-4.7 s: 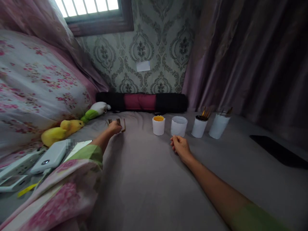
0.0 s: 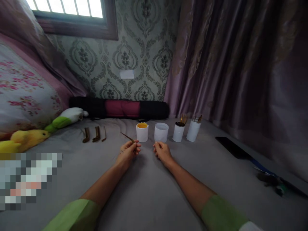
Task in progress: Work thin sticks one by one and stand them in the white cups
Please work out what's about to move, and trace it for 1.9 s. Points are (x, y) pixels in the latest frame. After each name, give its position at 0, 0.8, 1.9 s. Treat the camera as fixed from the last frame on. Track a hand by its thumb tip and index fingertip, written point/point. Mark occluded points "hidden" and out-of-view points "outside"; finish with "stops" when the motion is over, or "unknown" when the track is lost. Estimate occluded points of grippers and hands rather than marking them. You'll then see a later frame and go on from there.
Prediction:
thin brown stick: (129, 138) (138, 132) (155, 134)
left hand: (138, 143)/(138, 141) (142, 150)/(145, 145) (146, 156)/(149, 158)

